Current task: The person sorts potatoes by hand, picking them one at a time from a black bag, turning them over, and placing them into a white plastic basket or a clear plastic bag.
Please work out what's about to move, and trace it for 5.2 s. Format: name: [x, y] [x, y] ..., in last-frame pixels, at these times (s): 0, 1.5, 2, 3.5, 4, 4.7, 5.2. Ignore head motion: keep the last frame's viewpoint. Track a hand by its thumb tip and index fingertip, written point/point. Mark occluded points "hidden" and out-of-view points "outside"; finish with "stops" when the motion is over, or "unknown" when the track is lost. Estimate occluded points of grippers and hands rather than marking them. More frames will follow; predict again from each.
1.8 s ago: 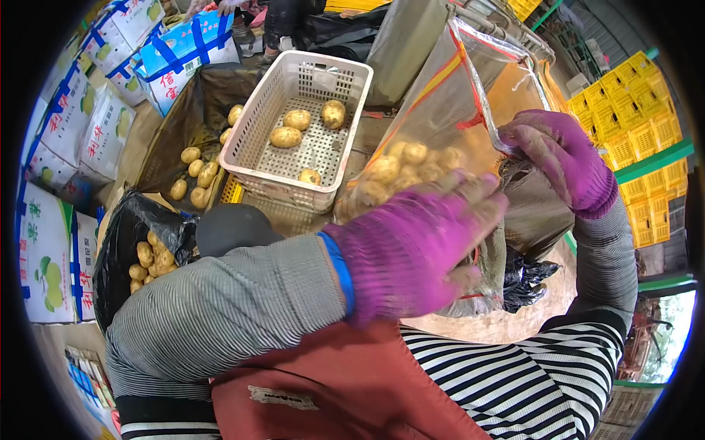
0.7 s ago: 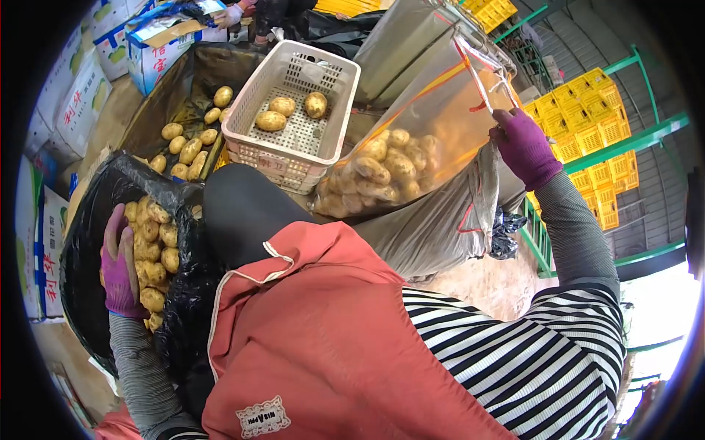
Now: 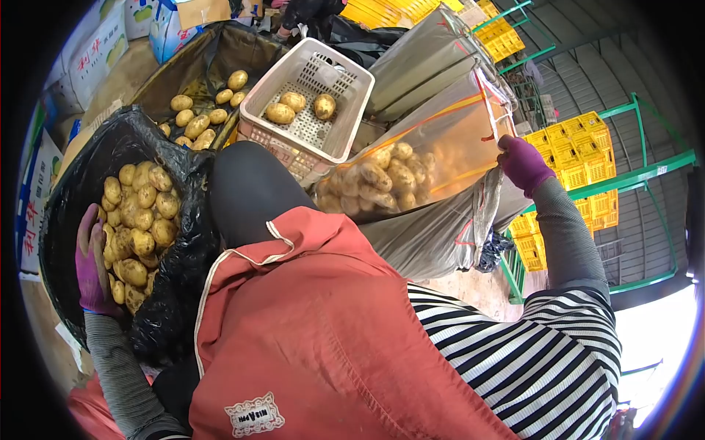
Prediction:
clear plastic bag with orange trim: [416, 157] [444, 112] stops
large oval potato: hidden hidden [93, 208] [102, 237] [111, 175] [121, 169] [173, 100]
left hand: [93, 222]/[94, 205] [99, 207]/[87, 209] [88, 230]/[80, 200] [96, 241]/[81, 230] [110, 214]/[105, 209] [109, 172]/[107, 159] [91, 245]/[86, 248]
right hand: [500, 156]/[503, 147] [122, 124]/[116, 129] [98, 207]/[95, 180] [109, 213]/[102, 228] [112, 167]/[102, 183] [120, 169]/[123, 185] [179, 84]/[165, 101]

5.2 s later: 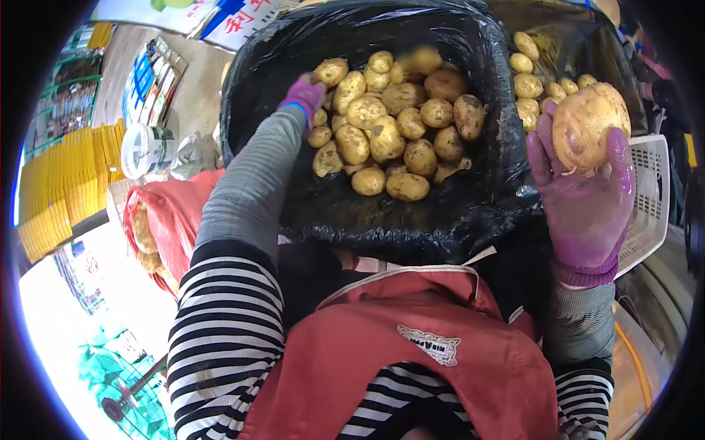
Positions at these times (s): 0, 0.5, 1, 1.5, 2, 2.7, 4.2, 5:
large oval potato: [590, 126] [573, 96] [542, 96] [479, 121] [671, 314] hidden hidden hidden
yellow potato: [349, 91] [346, 80] [367, 94] [396, 137] [637, 262] hidden hidden hidden
left hand: [324, 82]/[316, 77] [344, 65]/[328, 70] [369, 87]/[362, 75] [388, 123]/[391, 99] [269, 218]/[284, 188] [299, 179]/[317, 152] [326, 84]/[359, 80] [339, 137]/[331, 133]
right hand: [620, 137]/[576, 101] [607, 96]/[554, 72] [561, 105]/[539, 81] [469, 151]/[466, 100] unknown

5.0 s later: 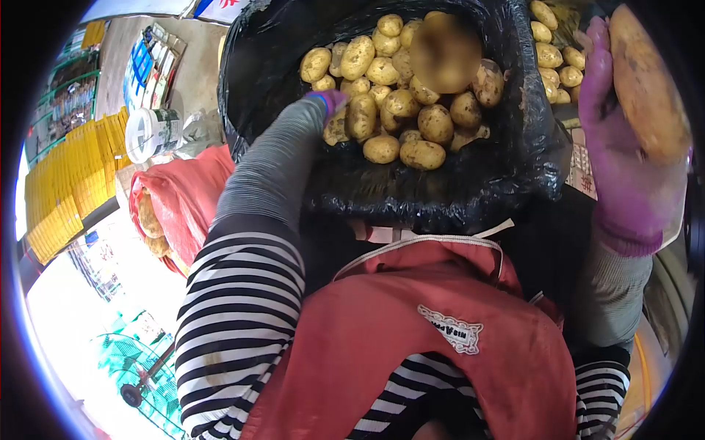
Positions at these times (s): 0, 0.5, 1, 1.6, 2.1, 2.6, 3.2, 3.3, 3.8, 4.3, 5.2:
large speckled potato: hidden hidden hidden hidden [597, 73] hidden [624, 187] hidden hidden hidden hidden
pale oval potato with dirt spots: [336, 126] [336, 126] [341, 134] [335, 136] [328, 95] hidden hidden hidden hidden hidden hidden
left hand: [349, 104]/[340, 101] [345, 119]/[351, 110] [347, 134]/[350, 113] [338, 131]/[331, 117] [240, 113]/[336, 46] unknown

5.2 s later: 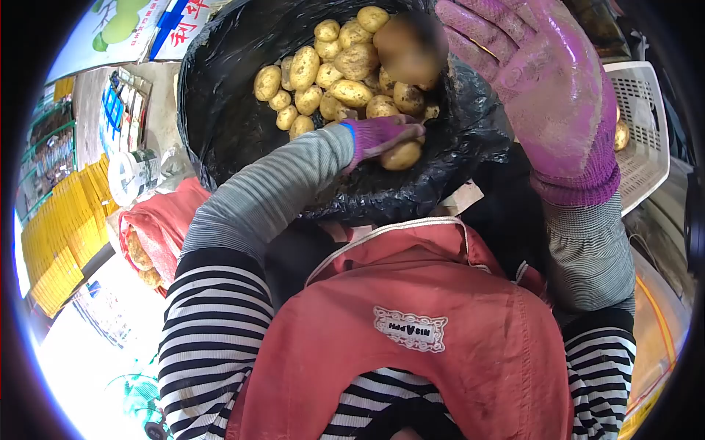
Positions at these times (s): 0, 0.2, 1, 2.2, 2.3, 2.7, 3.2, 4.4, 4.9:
oval potato with a reddish spot: hidden hidden hidden [313, 216] [316, 213] [303, 208] [263, 165] [440, 27] hidden
tan oval potato: hidden hidden hidden [304, 163] [313, 159] [312, 158] [325, 123] [509, 12] hidden
round potato with dark patches: hidden hidden hidden hidden hidden hidden hidden [318, 106] [357, 63]
left hand: [420, 132]/[418, 137] [419, 139]/[421, 137] [401, 148]/[409, 148] [271, 173]/[298, 136] [272, 170]/[306, 138] [261, 172]/[313, 142] [218, 163]/[252, 120] [257, 130]/[273, 107] [352, 89]/[345, 65]
right hand: outside outside outside [329, 157]/[306, 130] [335, 153]/[315, 123] [334, 169]/[296, 121] [324, 131]/[321, 114] [543, 2]/outside outside

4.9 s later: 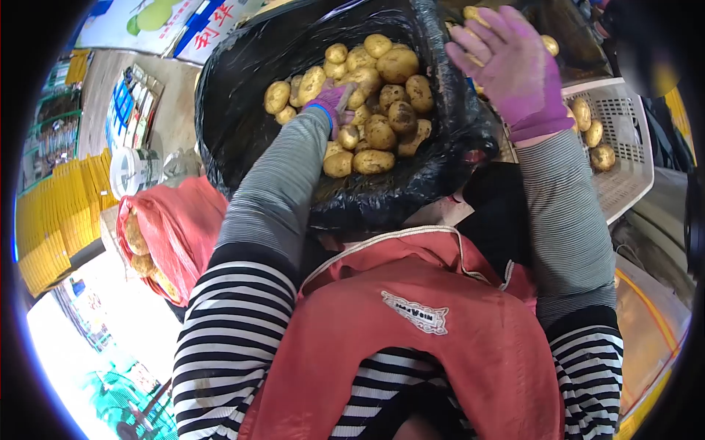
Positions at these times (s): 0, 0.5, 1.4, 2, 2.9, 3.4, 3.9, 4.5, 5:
round potato with dark patches: [361, 84] [320, 106] [291, 137] [293, 141] [298, 148] [292, 148] [284, 159] [310, 144] hidden
left hand: [355, 106]/[350, 85] [306, 130]/[298, 75] [268, 166]/[263, 127] [271, 173]/[273, 135] [260, 169]/[276, 137] [249, 158]/[275, 131] [248, 159]/[276, 140] [280, 165]/[286, 131] [274, 125]/[277, 119]
right hand: [507, 13]/[473, 12] [340, 131]/[337, 99] [293, 148]/[295, 107] [300, 137]/[288, 123] [299, 160]/[294, 118] [309, 175]/[268, 136] [312, 177]/[257, 138] [312, 157]/[300, 114] unknown

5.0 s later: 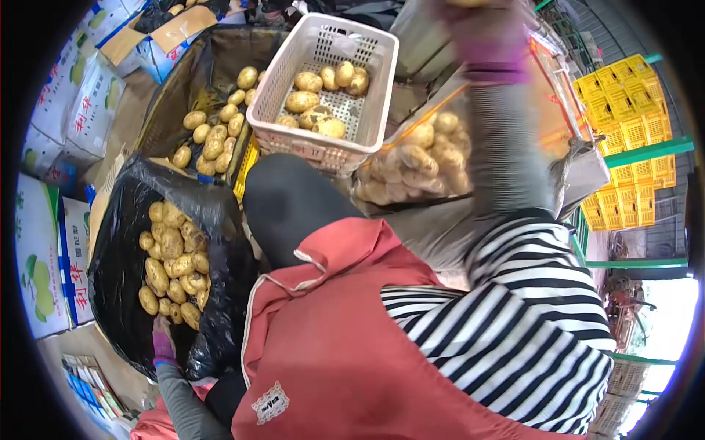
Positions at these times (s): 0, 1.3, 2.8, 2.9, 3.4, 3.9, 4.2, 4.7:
smooth yellow potato: hidden hidden [127, 269] [120, 292] [132, 335] [142, 313] [140, 323] [148, 318]
muddy brown potato: hidden hidden [148, 264] [141, 272] [148, 311] [155, 294] [157, 296] [166, 299]
left hand: [161, 317]/[161, 312] [158, 279]/[154, 274] [116, 283]/[126, 252] [112, 308]/[111, 276] [127, 354]/[120, 317] [152, 320]/[138, 304] [156, 326]/[137, 311] [139, 335]/[141, 304]
right hand: outside [118, 188]/[114, 177] [141, 245]/[128, 229] [155, 275]/[129, 252] [150, 304]/[137, 287] [159, 291]/[141, 279] [157, 287]/[142, 276] [169, 287]/[146, 286]

